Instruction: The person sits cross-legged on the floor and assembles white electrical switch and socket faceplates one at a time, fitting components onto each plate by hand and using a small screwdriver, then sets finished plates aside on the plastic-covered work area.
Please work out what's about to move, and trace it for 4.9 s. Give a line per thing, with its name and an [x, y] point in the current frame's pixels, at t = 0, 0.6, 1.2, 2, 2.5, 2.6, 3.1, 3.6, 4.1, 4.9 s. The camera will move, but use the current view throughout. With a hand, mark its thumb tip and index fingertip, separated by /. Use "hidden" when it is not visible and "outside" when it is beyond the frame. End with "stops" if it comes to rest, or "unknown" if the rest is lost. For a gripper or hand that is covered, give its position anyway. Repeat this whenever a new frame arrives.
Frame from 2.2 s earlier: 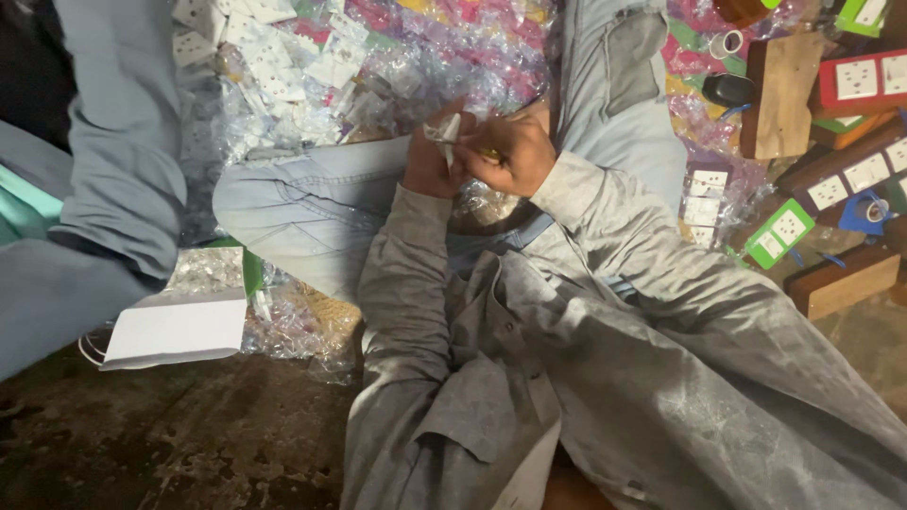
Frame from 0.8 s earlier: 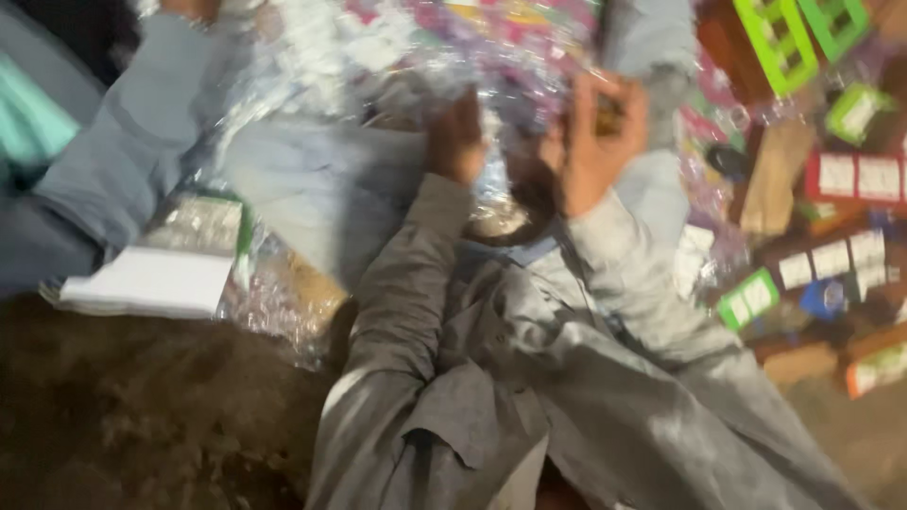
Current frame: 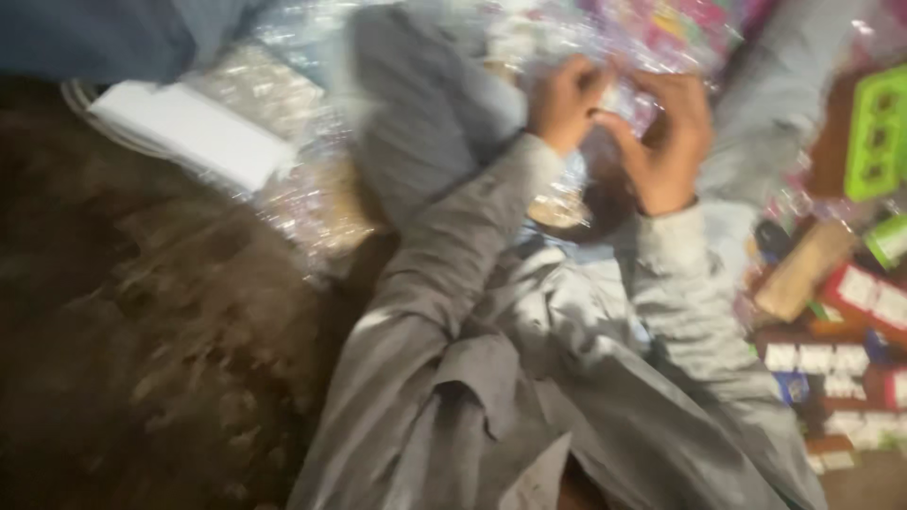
white socket faceplate: hidden [585, 137] [585, 130] [579, 130] [569, 138] [568, 138] [567, 130] [563, 108] [572, 126] [559, 128]
small yellow-handled screwdriver: hidden hidden [672, 130] [641, 147] hidden hidden hidden hidden hidden hidden
left hand: [613, 68]/[598, 84] [604, 76]/[590, 111] [598, 78]/[604, 129] [584, 69]/[572, 105] [595, 78]/[575, 110] [595, 81]/[573, 111] [578, 63]/[562, 100] [542, 49]/[560, 79] [576, 59]/[563, 101] [565, 69]/[562, 98]
right hand: [586, 115]/[621, 82] [621, 132]/[622, 119] [647, 114]/[654, 119] [604, 145]/[610, 112] [608, 134]/[612, 121] [610, 132]/[610, 119] [600, 138]/[611, 112] [585, 142]/[589, 125] [609, 116]/[615, 121] [661, 92]/[699, 66]

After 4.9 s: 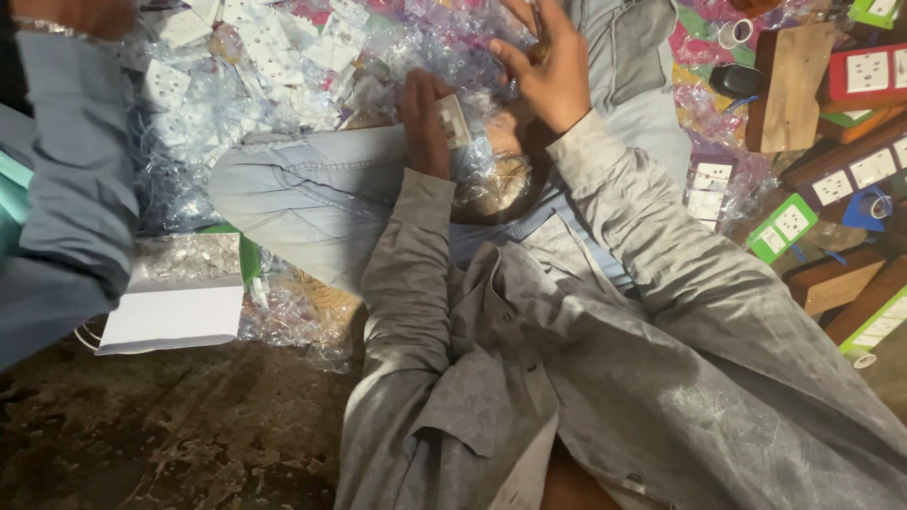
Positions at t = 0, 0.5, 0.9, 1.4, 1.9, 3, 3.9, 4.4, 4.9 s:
white socket faceplate: [452, 122] [451, 123] [428, 107] [454, 105] [465, 125] [439, 71] [503, 41] [439, 106] hidden
small yellow-handled screwdriver: hidden hidden hidden [487, 102] hidden [571, 35] hidden hidden outside
left hand: [418, 75]/[438, 95] [412, 81]/[426, 69] [389, 76]/[431, 75] [420, 61]/[455, 84] [446, 75]/[461, 113] [411, 60]/[443, 70] [429, 37]/[484, 47] [443, 29]/[471, 38] [442, 54]/[464, 65]
right hand: [491, 46]/[508, 1] [463, 107]/[462, 95] [449, 109]/[443, 88] [476, 93]/[470, 80] [497, 77]/[489, 65] [536, 19]/outside [507, 43]/[507, 27] [453, 88]/[457, 88] outside

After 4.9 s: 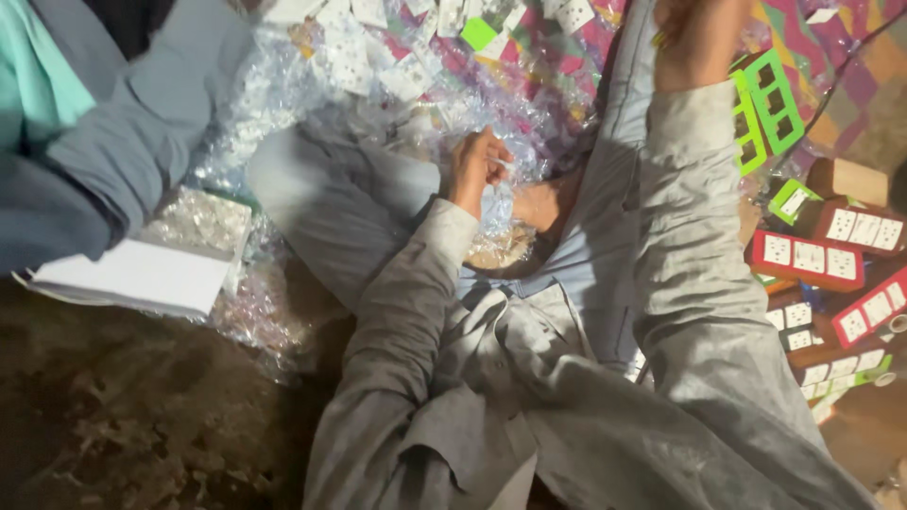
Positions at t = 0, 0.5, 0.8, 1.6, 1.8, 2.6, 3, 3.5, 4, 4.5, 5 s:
small yellow-handled screwdriver: [660, 34] hidden hidden [531, 196] [528, 193] [519, 184] [531, 190] [519, 187] [530, 177] [540, 168] [549, 160]
white socket faceplate: [495, 45] [495, 45] [485, 55] [468, 148] [471, 151] [483, 164] [490, 167] [493, 189] [503, 170] [497, 178] [508, 199]
left hand: [486, 128]/[499, 143] [478, 131]/[490, 147] [480, 131]/[492, 146] [453, 118]/[468, 139] [452, 118]/[467, 147] [461, 132]/[465, 146] [463, 135]/[479, 166] [493, 160]/[507, 181] [479, 147]/[473, 126] [477, 145]/[486, 176] [489, 152]/[499, 200]
right hand: outside [477, 51]/[505, 23] [484, 62]/[505, 56] [528, 194]/[513, 165] [513, 196]/[507, 167] [508, 179]/[521, 183] [519, 185]/[534, 187] [520, 190]/[527, 188] [508, 191]/[526, 164] [535, 169]/[537, 167] [526, 157]/[527, 160]

